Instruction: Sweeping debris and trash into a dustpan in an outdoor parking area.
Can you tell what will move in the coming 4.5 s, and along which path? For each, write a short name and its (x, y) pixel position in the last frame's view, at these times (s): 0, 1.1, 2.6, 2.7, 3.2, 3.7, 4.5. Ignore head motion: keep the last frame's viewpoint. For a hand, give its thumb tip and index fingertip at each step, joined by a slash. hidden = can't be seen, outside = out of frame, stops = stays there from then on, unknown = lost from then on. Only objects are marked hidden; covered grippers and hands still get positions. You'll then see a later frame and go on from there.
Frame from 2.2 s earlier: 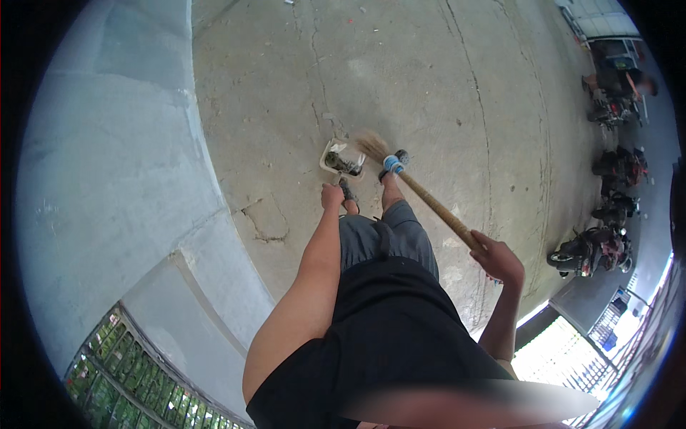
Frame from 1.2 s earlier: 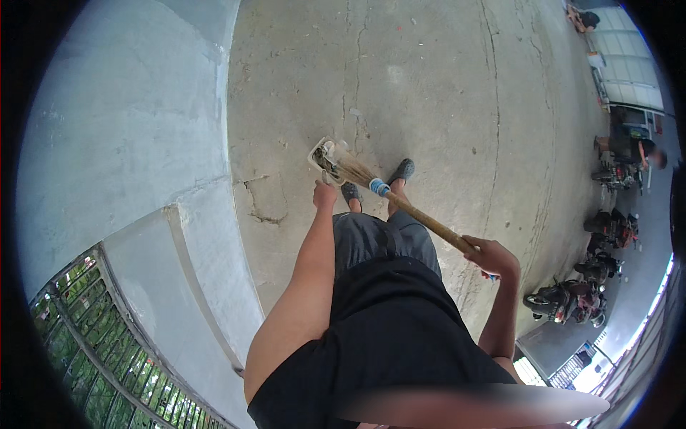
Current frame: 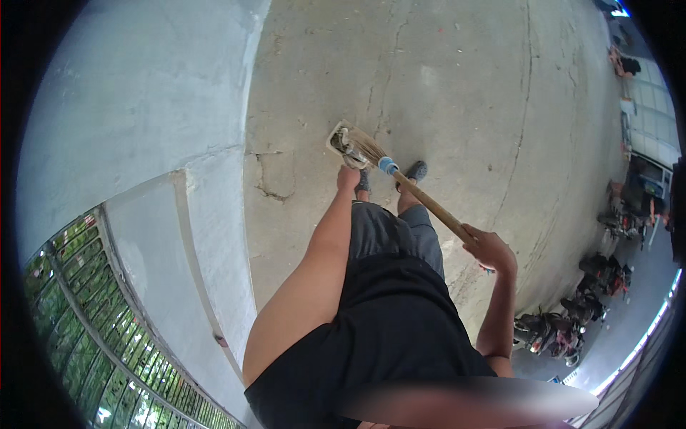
straw broom with blue collar: (416, 192) (480, 196) (475, 201) (457, 205) (383, 216) (362, 223) (453, 216)
beige long-handled dustpan: (348, 146) (362, 142) (361, 141) (354, 141) (344, 146) (338, 146) (355, 118)
clear plastic cup: (357, 159) (380, 145) (380, 151) (368, 152) (351, 161) (339, 163) (370, 134)
crumpled white wrapper: hidden (353, 128) (353, 128) (352, 130) hidden hidden (369, 103)
left hand: (355, 168)/(347, 167) (316, 186)/(315, 182) (301, 167)/(301, 163) (300, 163)/(300, 158) (338, 168)/(334, 167) (334, 173)/(332, 174) (318, 152)/(320, 157)
right hand: (466, 247)/(465, 227) (509, 263)/(514, 246) (476, 258)/(482, 252) (451, 260)/(461, 250) (385, 289)/(399, 276) (377, 300)/(390, 286) (477, 324)/(492, 298)

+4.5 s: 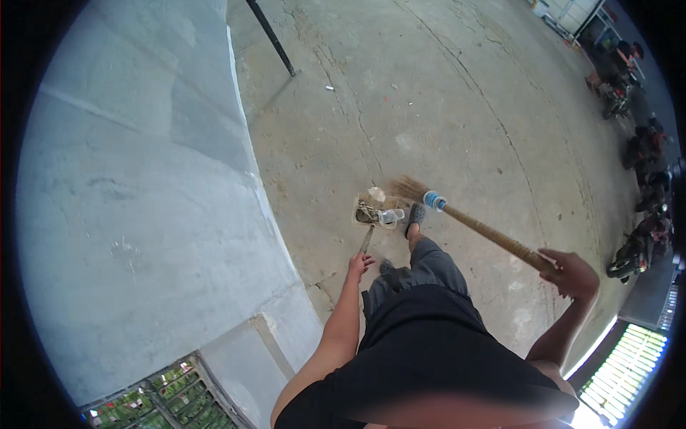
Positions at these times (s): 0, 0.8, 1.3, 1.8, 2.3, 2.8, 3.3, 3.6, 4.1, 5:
straw broom with blue collar: (472, 223) (461, 155) (467, 152) (459, 127) (438, 104) (432, 75) (438, 64) (425, 72) (444, 41) (425, 39)
beige long-handled dustpan: (374, 211) (384, 153) (403, 109) (405, 99) (401, 95) (390, 96) (379, 87) stops
clear plastic cup: (391, 216) (401, 155) (418, 115) (413, 111) (406, 109) (400, 104) (393, 93) (390, 95) stops
crumpled white wrapper: (376, 194) (423, 103) (423, 103) (423, 103) (423, 103) (399, 84) (378, 102) stops
left hand: (362, 253)/(367, 256) (357, 192)/(363, 195) (373, 136)/(378, 140) (379, 111)/(380, 116) (393, 103)/(390, 110) (382, 104)/(381, 111) (373, 100)/(372, 105) (376, 104)/(371, 109) (372, 106)/(368, 112) (376, 102)/(371, 108)
right hand: (545, 278)/(543, 252) (474, 217)/(482, 218) (481, 223)/(485, 230) (457, 173)/(460, 185) (443, 127)/(450, 141) (457, 86)/(468, 101) (455, 76)/(466, 86) (456, 80)/(468, 88) (475, 44)/(484, 52) (470, 33)/(474, 34)

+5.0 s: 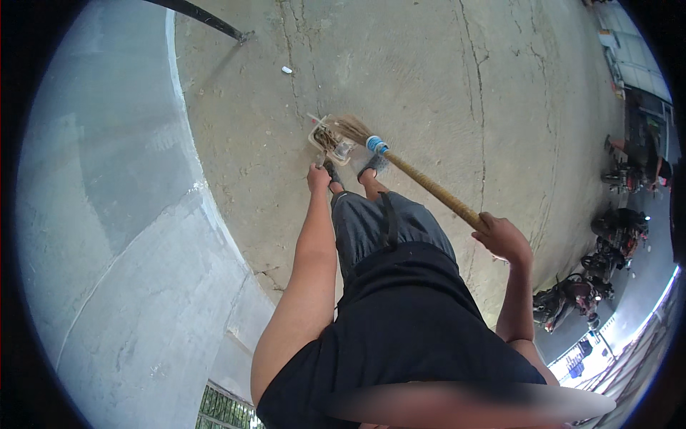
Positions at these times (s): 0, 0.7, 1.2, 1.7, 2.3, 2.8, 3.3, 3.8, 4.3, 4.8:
straw broom with blue collar: (413, 173) (435, 183) (448, 185) (453, 188) (463, 192) (495, 203) (473, 207) (474, 213) (430, 224) (374, 245)
beige long-handled dustpan: (330, 140) (328, 139) (337, 139) (333, 139) (336, 141) (344, 143) (343, 140) (351, 141) (346, 150) (339, 157)
clear plastic cup: (343, 149) (343, 143) (354, 141) hidden hidden hidden hidden (358, 148) (358, 148) (347, 156)
left hand: (321, 166)/(315, 165) (318, 171)/(314, 170) (324, 162)/(322, 164) (319, 162)/(321, 167) (322, 166)/(321, 168) (330, 165)/(331, 172) (319, 173)/(317, 170) (305, 164)/(302, 163) (312, 164)/(309, 164) (323, 178)/(322, 176)
right hand: (476, 236)/(484, 225) (488, 242)/(495, 229) (493, 249)/(499, 231) (494, 251)/(500, 236) (498, 254)/(504, 239) (522, 282)/(527, 269) (480, 263)/(486, 259) (471, 271)/(479, 262) (428, 287)/(438, 276) (394, 311)/(403, 298)

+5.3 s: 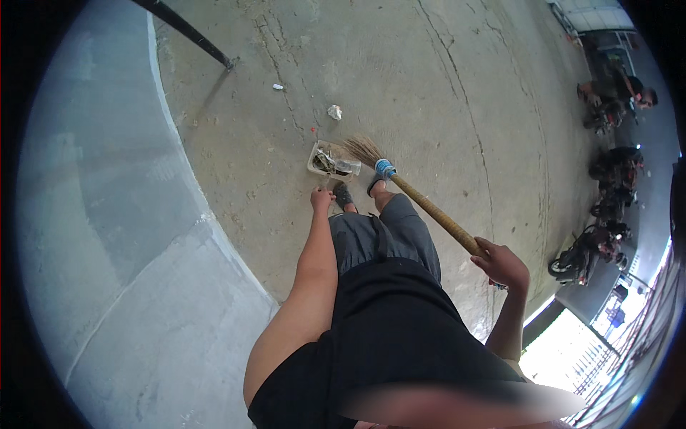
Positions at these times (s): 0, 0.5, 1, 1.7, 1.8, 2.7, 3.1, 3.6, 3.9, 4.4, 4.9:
straw broom with blue collar: (418, 198) (399, 143) (401, 152) (437, 98) (441, 84) (309, 69) (267, 93) (298, 84) (337, 98) (349, 143) (344, 174)
beige long-handled dustpan: (331, 161) (325, 151) (329, 141) (333, 130) (336, 123) (253, 95) (243, 97) (253, 96) (260, 100) (288, 132) (294, 176)
clear plastic cup: (348, 166) (347, 154) (347, 150) (347, 143) (349, 135) (282, 115) (269, 126) (279, 118) (288, 116) (310, 142) (316, 183)
crumpled white wrapper: (334, 112) (334, 112) (332, 117) (328, 125) (327, 126) (266, 106) (267, 106) (267, 107) (274, 106) (297, 126) (313, 165)
left hand: (323, 186)/(324, 186) (327, 180)/(329, 182) (329, 168)/(326, 170) (325, 180)/(319, 181) (318, 178)/(318, 178) (240, 118)/(243, 124) (236, 111)/(236, 117) (225, 131)/(225, 131) (225, 141)/(226, 140) (252, 166)/(256, 167) (275, 199)/(275, 200)
right hand: (475, 259)/(477, 243) (451, 194)/(452, 176) (473, 195)/(467, 181) (526, 136)/(517, 124) (529, 126)/(519, 114) (345, 108)/(353, 95) (305, 132)/(314, 117) (350, 152)/(365, 130) (376, 162)/(386, 141) (382, 195)/(386, 177) (378, 229)/(384, 213)

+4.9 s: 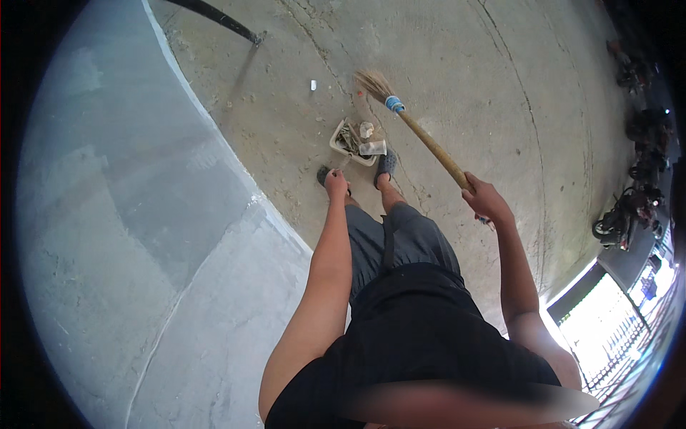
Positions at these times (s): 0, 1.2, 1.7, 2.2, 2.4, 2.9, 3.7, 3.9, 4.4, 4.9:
straw broom with blue collar: (423, 136) (420, 149) (346, 113) (306, 166) (310, 166) (405, 174) (450, 230) (441, 239) (381, 276) (385, 270)
beige long-handled dustpan: (356, 143) (334, 133) (303, 131) (281, 122) (283, 120) (295, 114) (336, 173) (335, 194) (328, 211) (318, 201)
clear plastic cup: (373, 148) (373, 130) (364, 130) (364, 130) (364, 130) (364, 130) (364, 130) (364, 130) (364, 130) (351, 147)
crumpled white wrapper: (367, 130) (347, 119) (319, 121) (317, 122) (316, 123) (314, 124) (353, 181) (350, 200) (345, 205) (340, 208)
small white packet: (313, 85) (313, 85) (313, 85) (316, 94) (317, 97) (321, 107) (343, 149) (343, 169) hidden hidden
left hand: (338, 169)/(337, 170) (331, 175)/(329, 173) (298, 158)/(303, 163) (277, 146)/(277, 151) (274, 146)/(273, 148) (275, 157)/(274, 153) (303, 215)/(302, 211) (307, 232)/(306, 228) (318, 238)/(320, 238) (305, 236)/(304, 232)
right hand: (466, 193)/(468, 175) (499, 214)/(498, 187) (399, 168)/(403, 146) (353, 236)/(366, 216) (362, 255)/(378, 233) (466, 284)/(478, 269) (454, 287)/(462, 275) (443, 297)/(453, 285) (417, 328)/(424, 312) (437, 334)/(446, 314)

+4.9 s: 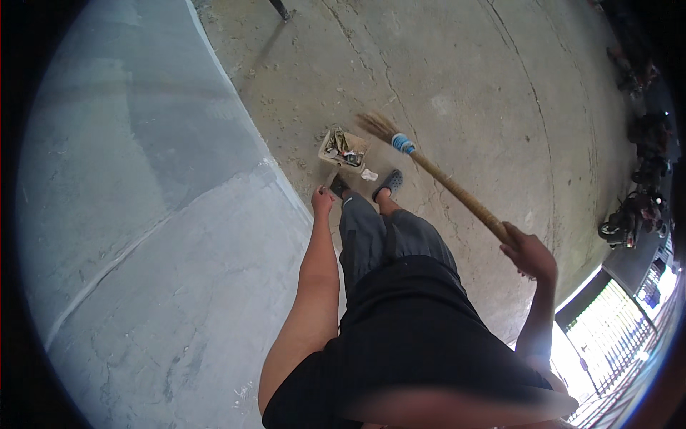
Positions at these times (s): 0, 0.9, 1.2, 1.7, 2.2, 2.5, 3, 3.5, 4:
straw broom with blue collar: (437, 175) (359, 133) (353, 139) (417, 130) (447, 142) (449, 133) (416, 110) (432, 144) (459, 205)
beige long-handled dustpan: (343, 150) (307, 115) (307, 115) (310, 113) (321, 103) (335, 109) (377, 153) (392, 187) (382, 187)
clear plastic cup: (374, 115) (349, 142) stops
small white packet: hidden hidden hidden (322, 121) (331, 111) (346, 116) (383, 151) (397, 182) hidden
left hand: (325, 187)/(323, 186) (296, 137)/(295, 142) (301, 136)/(299, 140) (290, 147)/(288, 146) (293, 138)/(291, 137) (308, 153)/(307, 151) (364, 209)/(362, 205) (394, 225)/(393, 223) (397, 213)/(395, 212)
right hand: (506, 248)/(508, 227) (405, 197)/(413, 176) (413, 210)/(422, 193) (456, 222)/(468, 204) (480, 222)/(491, 207) (495, 201)/(501, 183) (468, 144)/(462, 125) (488, 168)/(479, 152) (523, 223)/(518, 207)

